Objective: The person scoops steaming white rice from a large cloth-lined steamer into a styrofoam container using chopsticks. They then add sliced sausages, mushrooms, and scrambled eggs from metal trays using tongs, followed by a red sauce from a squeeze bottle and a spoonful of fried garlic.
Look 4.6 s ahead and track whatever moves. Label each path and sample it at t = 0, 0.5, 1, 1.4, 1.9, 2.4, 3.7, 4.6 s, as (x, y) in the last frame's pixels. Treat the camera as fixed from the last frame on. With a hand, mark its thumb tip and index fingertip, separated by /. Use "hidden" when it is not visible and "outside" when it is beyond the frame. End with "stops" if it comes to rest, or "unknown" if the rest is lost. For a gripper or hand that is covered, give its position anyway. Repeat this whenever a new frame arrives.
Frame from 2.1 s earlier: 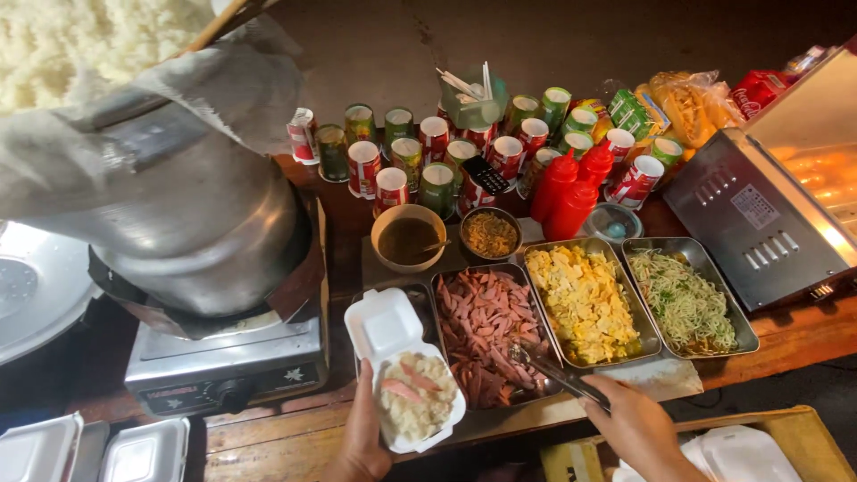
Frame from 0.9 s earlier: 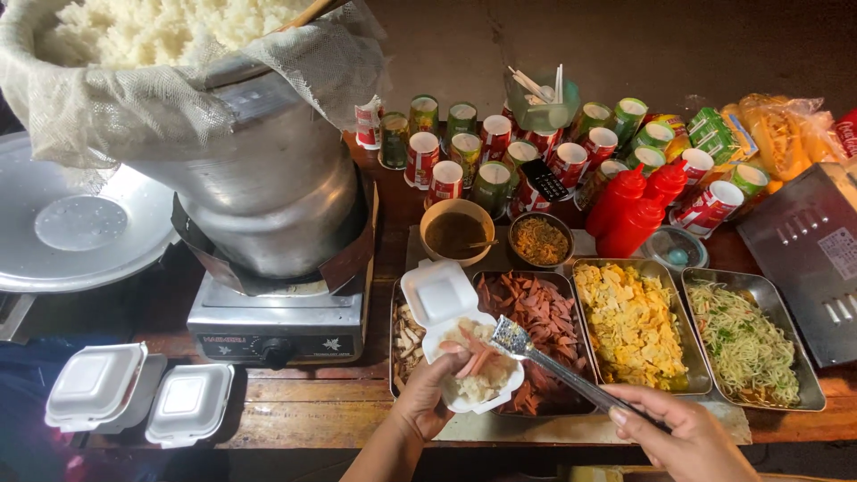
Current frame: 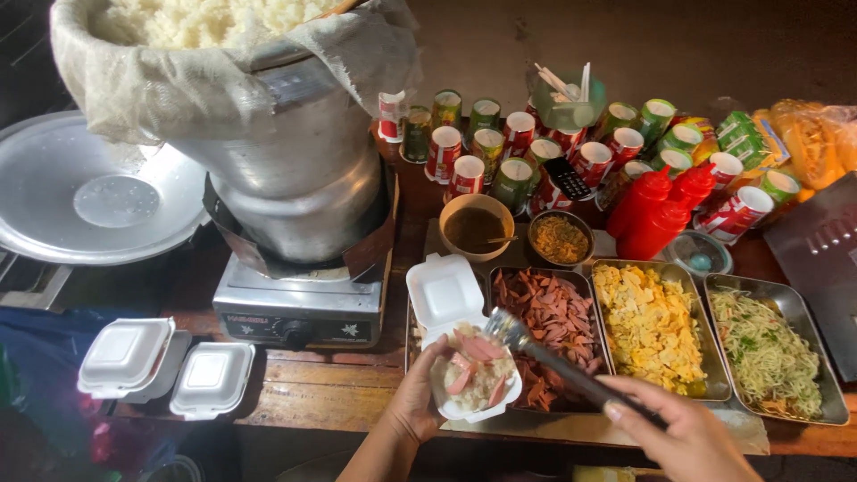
white styrofoam clamshell container: (462, 341) (375, 385) (369, 390) (382, 384) (367, 390) (377, 375) (382, 367) (349, 388)
metal tongs with black handle: (569, 371) (535, 356) (531, 346) (484, 397) (509, 347) (508, 353) (486, 388) (519, 359)
left hand: (447, 339)/(464, 346) (345, 384)/(387, 374) (338, 389)/(381, 376) (349, 381)/(391, 377) (334, 389)/(378, 377) (348, 373)/(389, 372) (359, 363)/(394, 358) (305, 391)/(350, 375)
right hand: (616, 411)/(598, 378) (553, 378)/(550, 354) (565, 368)/(552, 354) (529, 417)/(508, 394) (529, 363)/(524, 343) (557, 378)/(535, 354) (530, 410)/(510, 375) (543, 378)/(541, 355)

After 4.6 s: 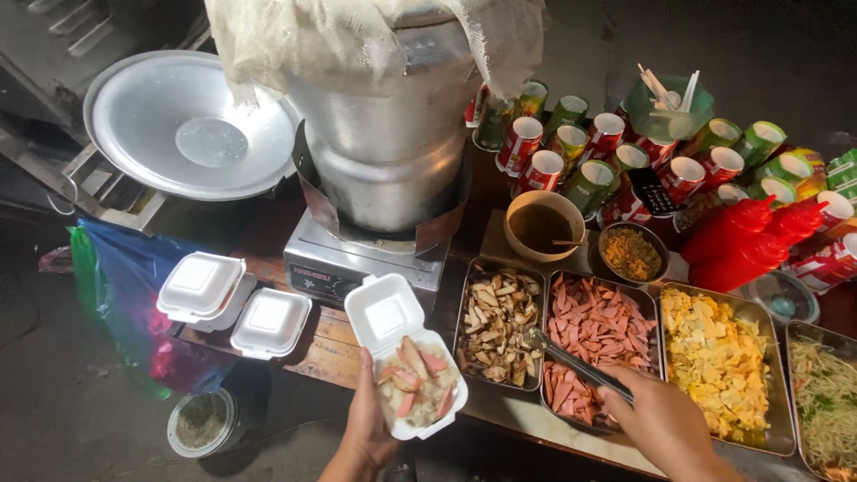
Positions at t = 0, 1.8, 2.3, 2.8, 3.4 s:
white styrofoam clamshell container: (406, 357) hidden hidden (513, 323) (523, 324)
metal tongs with black handle: (578, 366) (632, 357) hidden hidden hidden
red squeeze bottle: (735, 264) (735, 264) (757, 243) (732, 287) (765, 291)
right hand: (604, 390)/(601, 365) (656, 398)/(671, 383) (723, 273)/(706, 238) (731, 306)/(762, 286) (736, 320)/(740, 273)

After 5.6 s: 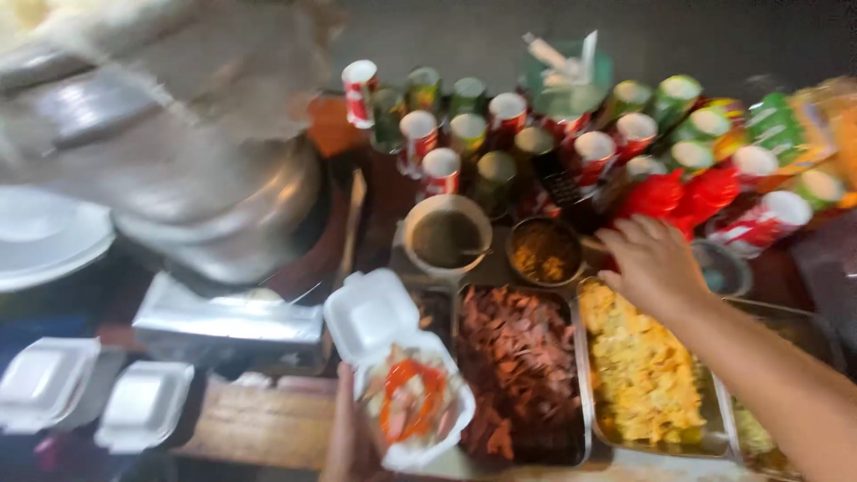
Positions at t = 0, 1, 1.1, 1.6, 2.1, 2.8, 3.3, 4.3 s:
white styrofoam clamshell container: hidden (416, 328) (419, 328) (440, 317) (459, 310) (434, 338) (479, 346) (458, 353)
metal tongs with black handle: hidden (607, 290) (594, 281) (597, 272) (552, 344) (697, 401) (743, 427) (670, 423)
right hand: (604, 286)/(603, 244) (609, 301)/(623, 279) (599, 292)/(612, 274) (615, 285)/(614, 284) (599, 382)/(585, 359) (721, 450)/(738, 414) (778, 477)/(771, 454) (711, 464)/(705, 461)

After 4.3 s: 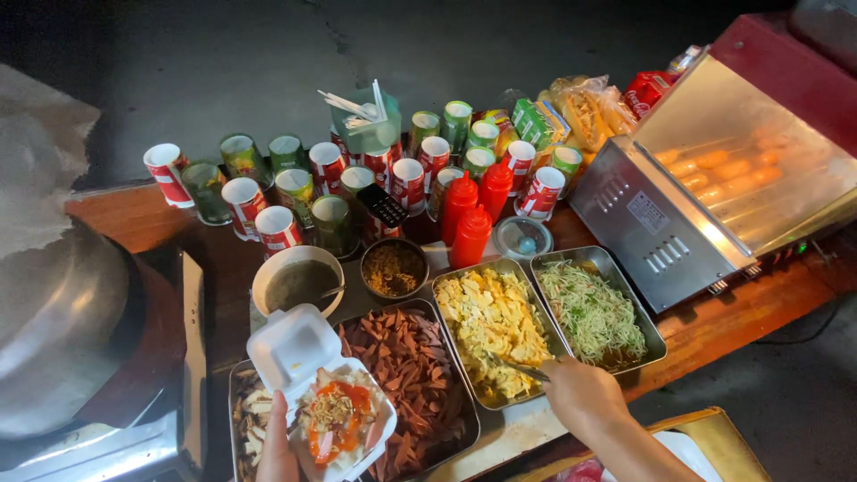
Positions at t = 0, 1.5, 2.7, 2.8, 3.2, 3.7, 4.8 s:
white styrofoam clamshell container: (321, 392) (362, 377) (320, 399) (323, 401) (338, 393) (329, 401) (340, 406)
metal tongs with black handle: (525, 370) (482, 382) (533, 365) (536, 363) (478, 387) (536, 344) (530, 334)
left hand: (279, 366)/(334, 384) (309, 371)/(374, 368) (266, 397)/(324, 379) (269, 398)/(324, 381) (287, 395)/(351, 380) (283, 405)/(347, 390) (300, 404)/(356, 388)
right hand: (557, 387)/(556, 387) (528, 416)/(510, 385) (557, 381)/(555, 370) (565, 382)/(563, 368) (523, 419)/(505, 390) (568, 373)/(566, 354) (564, 361)/(555, 344)

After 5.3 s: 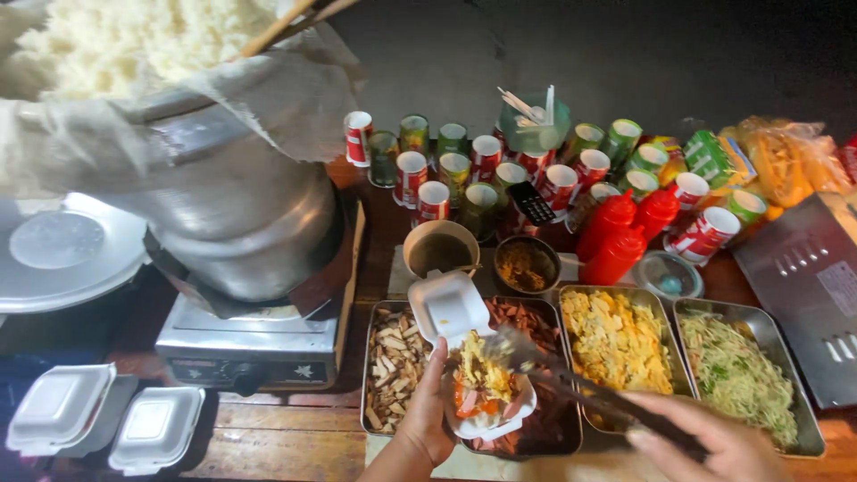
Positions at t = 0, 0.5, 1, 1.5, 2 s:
white styrofoam clamshell container: (473, 356) (458, 344) (469, 355) (435, 389) (335, 406)
metal tongs with black handle: (589, 392) (600, 355) (547, 426) hidden hidden
left hand: (443, 340)/(478, 347) (417, 327)/(471, 332) (404, 326)/(477, 344) (368, 319)/(443, 347) (309, 390)/(327, 379)
right hand: (637, 439)/(629, 392) (620, 399)/(628, 371) (518, 280)/(484, 300) (440, 429)/(421, 379) (374, 381)/(366, 344)

